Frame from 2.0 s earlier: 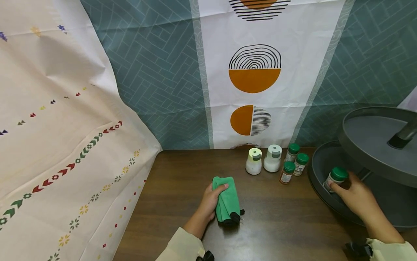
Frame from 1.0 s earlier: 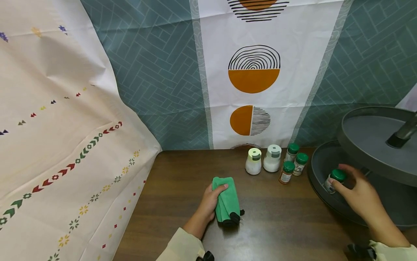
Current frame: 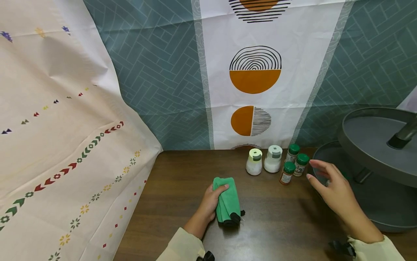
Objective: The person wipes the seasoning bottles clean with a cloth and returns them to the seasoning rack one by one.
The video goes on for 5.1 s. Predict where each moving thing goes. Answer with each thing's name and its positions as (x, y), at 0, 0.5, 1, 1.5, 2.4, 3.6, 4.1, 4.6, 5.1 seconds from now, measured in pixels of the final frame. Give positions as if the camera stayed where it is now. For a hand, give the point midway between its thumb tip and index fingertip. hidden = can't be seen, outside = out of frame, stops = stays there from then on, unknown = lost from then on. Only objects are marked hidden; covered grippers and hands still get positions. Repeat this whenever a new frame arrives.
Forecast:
green cleaning cloth: (228, 201) (228, 201) (228, 201) (227, 197) (234, 193) (237, 197) stops
green-capped red chili powder bottle: (287, 173) (287, 173) (288, 173) (288, 174) (269, 178) (262, 187) (266, 183) (263, 188) (266, 185)
left hand: (226, 186) (226, 186) (226, 185) (225, 182) (238, 176) (243, 183) stops
right hand: (307, 168) (293, 168) (288, 168) (287, 169) (262, 176) (254, 186) (259, 182) (254, 187) (257, 184)

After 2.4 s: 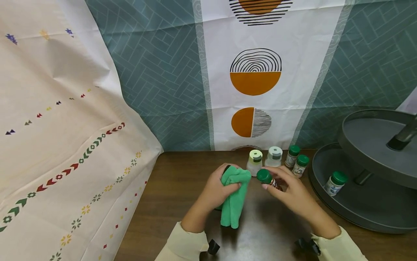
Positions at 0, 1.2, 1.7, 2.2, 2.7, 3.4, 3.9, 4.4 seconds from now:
green cleaning cloth: (235, 194) (237, 198) (238, 197) (238, 197) (238, 197) (238, 198) (241, 191) (248, 192)
green-capped red chili powder bottle: (269, 179) (263, 189) (267, 185) (263, 189) (267, 186) (266, 189) (263, 186) (267, 196)
left hand: (239, 177) (244, 183) (243, 182) (244, 182) (242, 182) (244, 182) (242, 173) (249, 182)
right hand: (262, 177) (255, 187) (259, 183) (255, 188) (257, 185) (254, 188) (257, 182) (259, 181)

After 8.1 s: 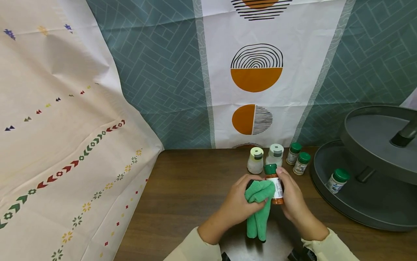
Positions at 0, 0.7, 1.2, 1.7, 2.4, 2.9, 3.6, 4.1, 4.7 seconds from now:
green cleaning cloth: (260, 206) (251, 196) (260, 210) (254, 199) (260, 208) (256, 202) (256, 205) (257, 206) (249, 194)
left hand: (264, 190) (253, 179) (266, 195) (256, 182) (266, 193) (260, 185) (262, 190) (263, 191) (251, 177)
right hand: (272, 169) (263, 173) (277, 168) (264, 173) (275, 167) (267, 172) (271, 169) (273, 168) (264, 172)

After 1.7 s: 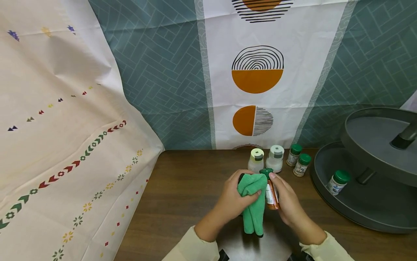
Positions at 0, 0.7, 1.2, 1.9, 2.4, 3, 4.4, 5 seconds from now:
green cleaning cloth: (254, 200) (260, 210) (256, 203) (256, 206) (257, 207) (250, 195) (248, 193) (259, 206)
green-capped red chili powder bottle: (270, 189) (277, 181) (272, 186) (272, 182) (272, 181) (268, 186) (266, 184) (276, 169)
left hand: (256, 183) (266, 195) (260, 187) (262, 191) (263, 192) (252, 178) (249, 176) (264, 191)
right hand: (265, 174) (275, 169) (268, 173) (271, 170) (273, 169) (264, 173) (265, 169) (283, 163)

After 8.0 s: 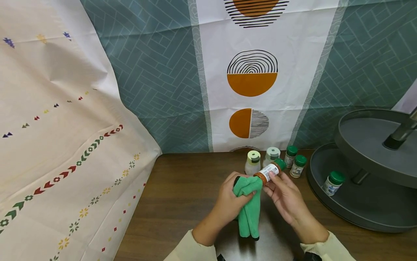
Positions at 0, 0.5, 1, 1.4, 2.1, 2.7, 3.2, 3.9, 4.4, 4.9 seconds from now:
green cleaning cloth: (249, 203) (248, 202) (251, 206) (248, 197) (243, 194) (241, 195) (233, 198) (233, 204) stops
green-capped red chili powder bottle: (270, 172) (273, 170) (271, 170) (272, 172) (279, 171) (311, 172) (328, 180) (355, 191) (355, 197) (347, 194)
left hand: (253, 185) (252, 185) (255, 187) (246, 178) (240, 174) (238, 174) (229, 179) (230, 187) stops
right hand: (268, 170) (271, 168) (269, 170) (269, 172) (276, 166) (307, 168) (324, 178) (350, 190) (355, 195) (346, 191)

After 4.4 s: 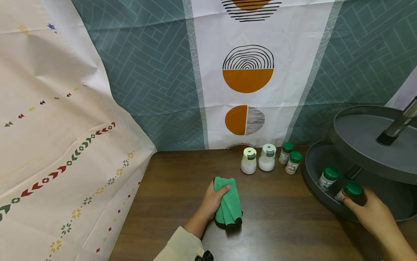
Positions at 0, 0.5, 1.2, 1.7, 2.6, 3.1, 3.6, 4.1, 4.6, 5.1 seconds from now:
green cleaning cloth: (229, 202) (229, 201) (229, 202) (228, 202) (228, 201) (228, 202) (229, 202) (229, 202) (229, 196) (231, 191)
green-capped spice bottle with blue-white label: (328, 178) (324, 174) (317, 163) (318, 159) stops
green-capped red chili powder bottle: (349, 192) (341, 189) (325, 177) (322, 173) stops
green-capped pale spice bottle: (293, 162) (293, 162) (293, 162) (293, 162) (293, 162) (293, 162) (290, 164) (287, 169) (278, 165) (267, 165)
left hand: (226, 185) (226, 185) (226, 185) (226, 185) (227, 185) (227, 185) (227, 186) (227, 185) (227, 176) (234, 172)
right hand: (349, 190) (340, 187) (325, 177) (321, 175) (299, 161) (291, 152) (290, 157) (285, 164) (276, 159) (261, 164)

